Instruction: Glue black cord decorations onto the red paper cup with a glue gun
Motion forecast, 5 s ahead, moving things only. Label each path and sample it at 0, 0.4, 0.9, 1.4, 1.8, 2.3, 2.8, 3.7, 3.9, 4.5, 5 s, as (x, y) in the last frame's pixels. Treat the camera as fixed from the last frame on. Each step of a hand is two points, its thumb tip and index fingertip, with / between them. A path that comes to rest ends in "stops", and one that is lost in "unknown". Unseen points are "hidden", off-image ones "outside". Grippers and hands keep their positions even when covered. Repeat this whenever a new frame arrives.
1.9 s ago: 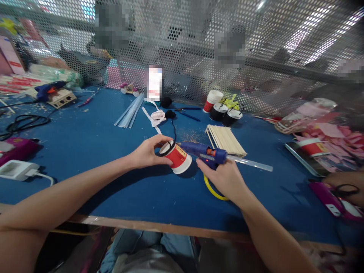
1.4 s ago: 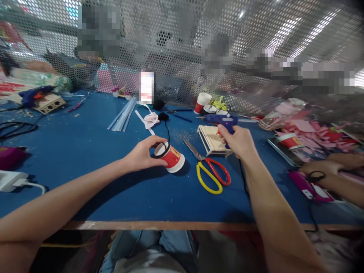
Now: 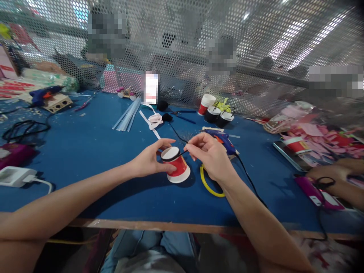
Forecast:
red paper cup: (176, 165) (180, 171) (182, 171) (179, 163) (176, 163) (175, 164) (174, 166) (184, 174) (183, 173) (178, 163) (177, 163)
blue hot glue gun: (224, 140) (224, 140) (224, 140) (224, 140) (224, 140) (224, 140) (224, 140) (224, 140) (224, 140) (221, 137) (224, 130)
black cord: (181, 139) (180, 141) (179, 143) (175, 139) (174, 138) (173, 139) (173, 139) (172, 149) (169, 133) stops
left hand: (175, 170)/(176, 143) (177, 173)/(179, 149) (177, 176)/(183, 150) (175, 169)/(180, 145) (176, 168)/(177, 147) (174, 166)/(175, 151) (173, 164)/(176, 153) (173, 172)/(181, 153) (174, 172)/(181, 155) (169, 163)/(177, 147) (169, 164)/(176, 147)
right hand: (187, 146)/(189, 145) (188, 151)/(186, 147) (186, 152)/(182, 153) (174, 171)/(176, 145) (173, 171)/(175, 147) (171, 173)/(175, 148) (169, 175)/(174, 149) (177, 128)/(165, 141) (184, 127)/(178, 138) (224, 144)/(225, 145) (222, 142)/(226, 137)

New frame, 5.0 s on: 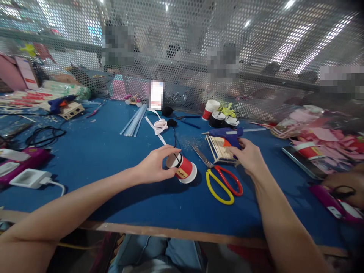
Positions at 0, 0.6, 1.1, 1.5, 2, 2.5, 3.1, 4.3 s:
blue hot glue gun: (229, 136) (217, 163) (209, 172) (211, 169) (211, 170) (212, 167) (213, 166) (207, 175)
right hand: (228, 147)/(232, 142) (207, 172)/(204, 171) (203, 175)/(203, 177) (205, 173)/(205, 177) (204, 175)/(206, 178) (207, 171)/(204, 174) (209, 174)/(202, 173) (201, 179)/(204, 182)

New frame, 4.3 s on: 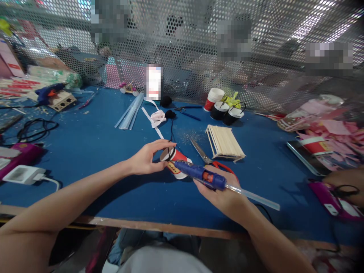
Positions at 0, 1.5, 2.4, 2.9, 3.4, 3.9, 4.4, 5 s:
red paper cup: (176, 162) (179, 164) (179, 165) (180, 166) (184, 171) stops
blue hot glue gun: (203, 176) (226, 137) (231, 142) stops
black cord: (172, 131) (172, 131) (190, 131) (189, 131) (182, 135) stops
left hand: (167, 163)/(177, 145) (166, 165)/(178, 148) (168, 169)/(180, 143) (168, 168)/(180, 147) (170, 174)/(183, 152) (174, 177)/(182, 150) (176, 175)/(179, 151) (174, 178)/(180, 153)
right hand: (197, 179)/(199, 181) (216, 136)/(219, 138) (190, 137)/(191, 144) (188, 135)/(192, 143) (181, 141)/(186, 149) (181, 143)/(186, 151) (179, 145)/(183, 151) (181, 149)/(185, 155)

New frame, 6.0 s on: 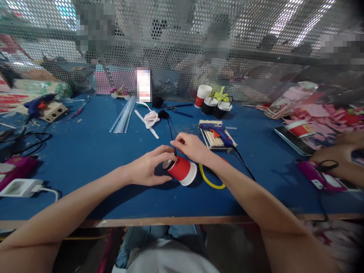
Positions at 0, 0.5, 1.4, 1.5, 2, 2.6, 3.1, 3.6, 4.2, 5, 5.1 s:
red paper cup: (181, 170) (180, 171) (181, 170) (181, 170) (180, 166) (180, 168) (176, 158) stops
blue hot glue gun: (220, 132) (220, 132) (220, 132) (220, 132) (220, 132) (220, 132) (218, 131) (219, 131) (204, 154) (202, 159) (202, 159)
left hand: (169, 177)/(177, 162) (171, 173)/(178, 162) (171, 176)/(182, 159) (172, 177)/(181, 160) (172, 175)/(177, 152) (172, 175)/(177, 155) (168, 164)/(172, 147) stops
right hand: (171, 141)/(178, 146) (178, 181)/(176, 155) (173, 148)/(172, 152) (171, 149)/(169, 147) (173, 136)/(176, 137) (184, 131)/(183, 138) (219, 137)/(221, 136) (211, 143)/(214, 147) (202, 163)/(197, 162) (199, 163)/(201, 167) (198, 164)/(201, 166)

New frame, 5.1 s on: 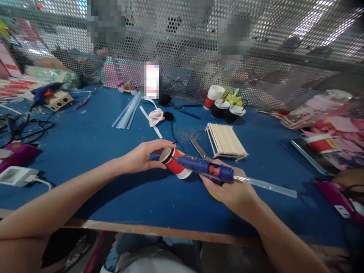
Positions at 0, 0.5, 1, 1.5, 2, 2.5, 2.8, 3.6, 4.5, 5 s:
red paper cup: (176, 163) (177, 164) (177, 165) (177, 165) (177, 165) (178, 166) (178, 165) (178, 166) (179, 169) (181, 174)
blue hot glue gun: (208, 168) (210, 167) (212, 166) (212, 166) (211, 169) (212, 165) (212, 165) (217, 165) (231, 135) (233, 140)
left hand: (167, 168)/(176, 147) (166, 168)/(176, 146) (166, 169)/(177, 146) (166, 169)/(177, 146) (166, 169)/(176, 146) (166, 169)/(176, 147) (166, 169)/(177, 147) (166, 170)/(177, 147) (167, 173)/(179, 152) (167, 176)/(183, 159)
right hand: (203, 173)/(206, 175) (205, 173)/(207, 177) (209, 173)/(203, 172) (207, 172)/(205, 175) (206, 173)/(205, 176) (209, 168)/(204, 169) (209, 169)/(205, 170) (208, 171)/(207, 174) (227, 135)/(230, 136) (178, 149)/(173, 150)

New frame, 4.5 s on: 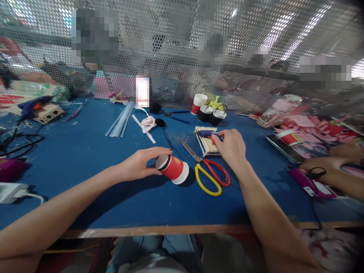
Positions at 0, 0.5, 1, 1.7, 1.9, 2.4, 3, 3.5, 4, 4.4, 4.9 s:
black cord: (167, 139) (170, 139) (177, 138) (173, 137) (172, 138) (174, 139) (173, 141) stops
left hand: (162, 173)/(172, 153) (163, 176)/(175, 158) (164, 174)/(172, 152) (165, 175)/(173, 153) (169, 182)/(173, 150) (172, 179)/(171, 155) (168, 179)/(173, 156) (167, 178)/(173, 155) stops
right hand: (212, 136)/(215, 136) (171, 150)/(167, 151) (177, 145)/(178, 150) (174, 145)/(177, 151) (174, 147)/(176, 153) (174, 147)/(177, 153) (174, 150)/(178, 155) (176, 151)/(181, 155) (174, 151)/(179, 156) stops

